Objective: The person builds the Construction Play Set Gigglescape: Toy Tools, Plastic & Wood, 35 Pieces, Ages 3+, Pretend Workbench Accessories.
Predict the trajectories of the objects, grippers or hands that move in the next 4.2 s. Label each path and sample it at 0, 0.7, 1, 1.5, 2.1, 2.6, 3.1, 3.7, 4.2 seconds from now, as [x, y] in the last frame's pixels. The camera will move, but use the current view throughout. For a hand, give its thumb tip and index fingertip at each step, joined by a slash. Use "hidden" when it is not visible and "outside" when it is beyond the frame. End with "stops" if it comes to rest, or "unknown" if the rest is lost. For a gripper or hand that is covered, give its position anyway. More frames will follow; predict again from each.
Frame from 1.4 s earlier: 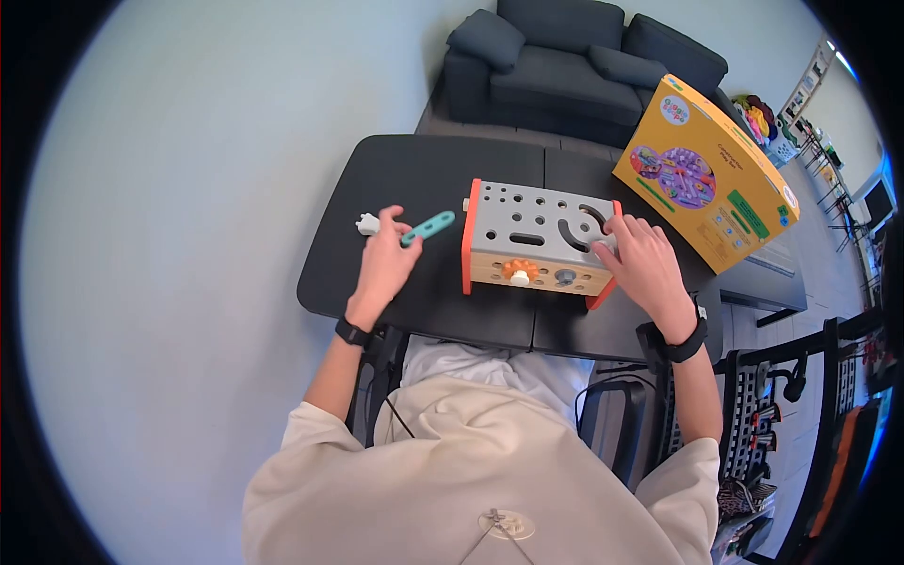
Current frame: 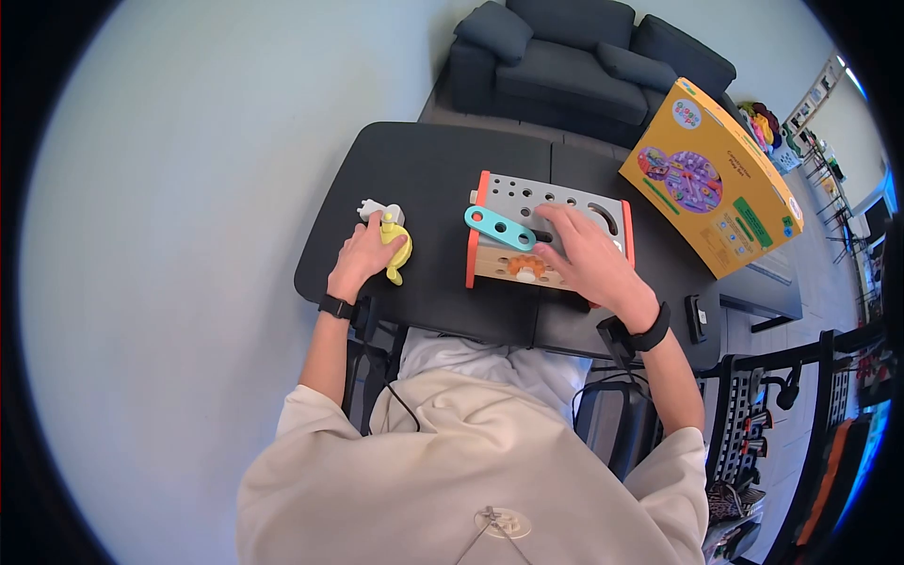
yellow and gray toy saw: [393, 240] [389, 195] [445, 161] [491, 139] [508, 171] [510, 177] [506, 190] [505, 206] [504, 176]
left hand: [404, 237]/[377, 207] [398, 176]/[401, 176] [430, 115]/[468, 150] [464, 101]/[506, 152] [501, 125]/[493, 143] [535, 133]/[547, 140] [537, 167]/[548, 161] [524, 206]/[549, 165] [440, 170]/[448, 137]
right hand: [538, 246]/[541, 213] [563, 231]/[561, 197] [537, 182]/[538, 134] [498, 175]/[512, 159] [505, 186]/[505, 166] [504, 189]/[505, 171] [505, 190]/[503, 172] [549, 199]/[548, 177] [674, 268]/[680, 245]

